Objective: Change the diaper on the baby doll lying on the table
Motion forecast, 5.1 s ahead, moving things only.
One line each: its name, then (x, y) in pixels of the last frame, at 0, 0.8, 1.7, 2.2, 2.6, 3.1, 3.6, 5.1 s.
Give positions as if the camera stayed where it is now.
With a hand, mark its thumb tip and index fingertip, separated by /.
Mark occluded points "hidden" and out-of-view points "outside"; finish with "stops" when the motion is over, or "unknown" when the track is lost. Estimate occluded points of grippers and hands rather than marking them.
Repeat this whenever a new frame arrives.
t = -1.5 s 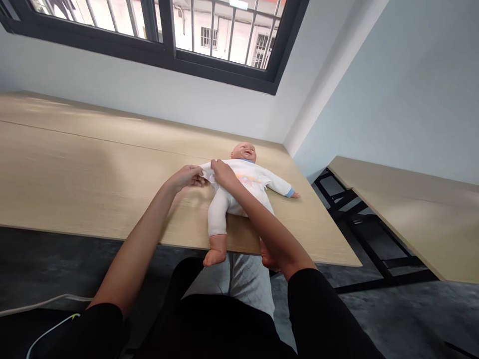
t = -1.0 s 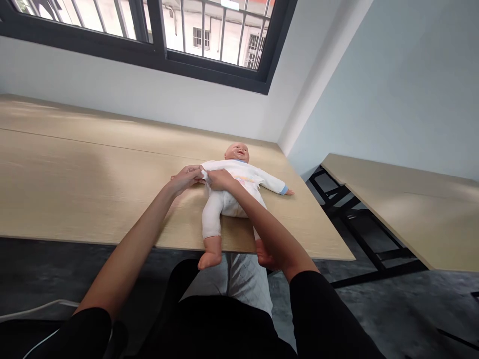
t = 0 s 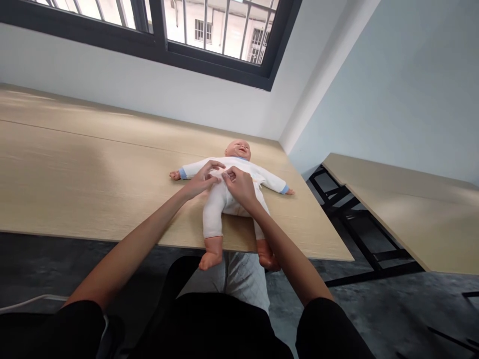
left hand: (223, 180)/(224, 171) (229, 182)/(234, 182) (237, 182)/(238, 183) (245, 211)/(246, 187) (230, 217)/(244, 185) (229, 216)/(243, 187) (236, 212)/(242, 185) (217, 168)/(216, 178)
right hand: (224, 175)/(224, 179) (260, 181)/(261, 181) (252, 189)/(247, 188) (252, 191)/(243, 184) (250, 191)/(243, 183) (248, 195)/(245, 185) (249, 199)/(247, 186) (266, 177)/(263, 186)

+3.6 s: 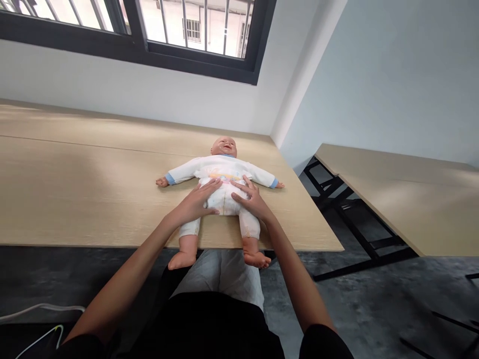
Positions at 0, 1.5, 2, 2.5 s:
baby doll in white outfit: (223, 177) (223, 177) (223, 172) (224, 165)
left hand: (220, 209)/(226, 182) (199, 167)/(200, 176) (218, 165)/(224, 169) (216, 162)/(218, 162)
right hand: (232, 195)/(231, 182) (250, 172)/(248, 182) unknown

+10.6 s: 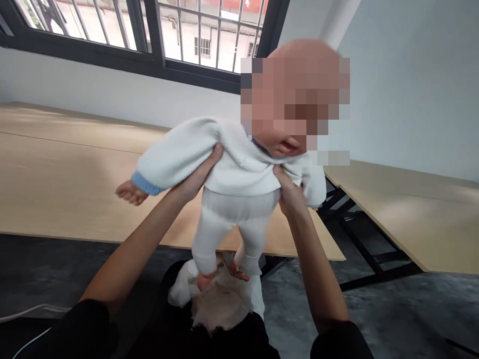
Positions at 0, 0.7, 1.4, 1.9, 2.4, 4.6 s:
baby doll in white outfit: (241, 187) (225, 171) (227, 179) (226, 183) (228, 187) (228, 187)
white disposable diaper: (219, 299) (219, 299) (219, 299) (219, 299) (219, 299) (232, 333)
left hand: (220, 143)/(220, 135) (211, 157)/(212, 156) (213, 169)/(212, 172) (212, 173)/(214, 178) (212, 192)/(208, 183) (226, 326)/(238, 311)
right hand: (272, 164)/(273, 152) (241, 159)/(240, 158) unknown

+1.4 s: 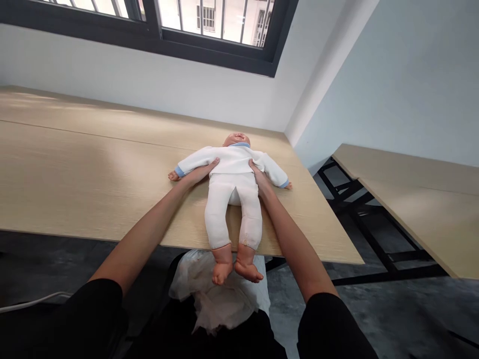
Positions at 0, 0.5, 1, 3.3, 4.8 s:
baby doll in white outfit: (234, 176) (233, 181) (236, 189) stops
white disposable diaper: (216, 297) (216, 297) (216, 297) (238, 346) (259, 295)
left hand: (218, 161)/(216, 163) (216, 165)/(219, 170) (216, 188)/(212, 176) (232, 332)/(245, 316) (253, 218)/(253, 218)

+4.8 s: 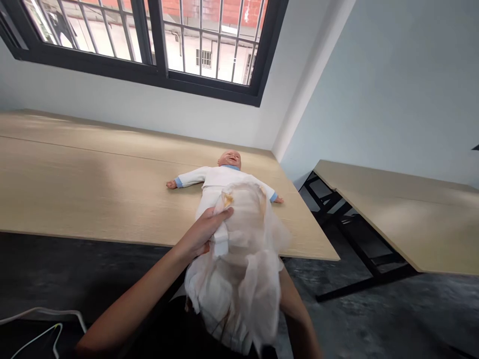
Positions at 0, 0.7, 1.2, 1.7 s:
white disposable diaper: (241, 261) (260, 277) (241, 273) (245, 272)
left hand: (238, 210)/(239, 212) (201, 205)/(218, 207) (194, 221)/(199, 219) (208, 216)/(226, 217)
right hand: (250, 270)/(248, 251) (285, 237)/(277, 233) (261, 236)/(253, 236) (264, 237)/(253, 238)

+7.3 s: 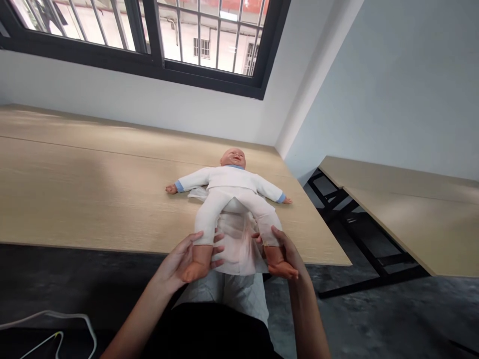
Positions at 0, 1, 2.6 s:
white disposable diaper: (237, 235) (228, 229) (234, 204)
left hand: (207, 233)/(215, 231) (218, 212)/(220, 195) (218, 196)/(210, 207)
right hand: (271, 226)/(257, 239) (218, 256)/(210, 241) (229, 177)/(234, 178)

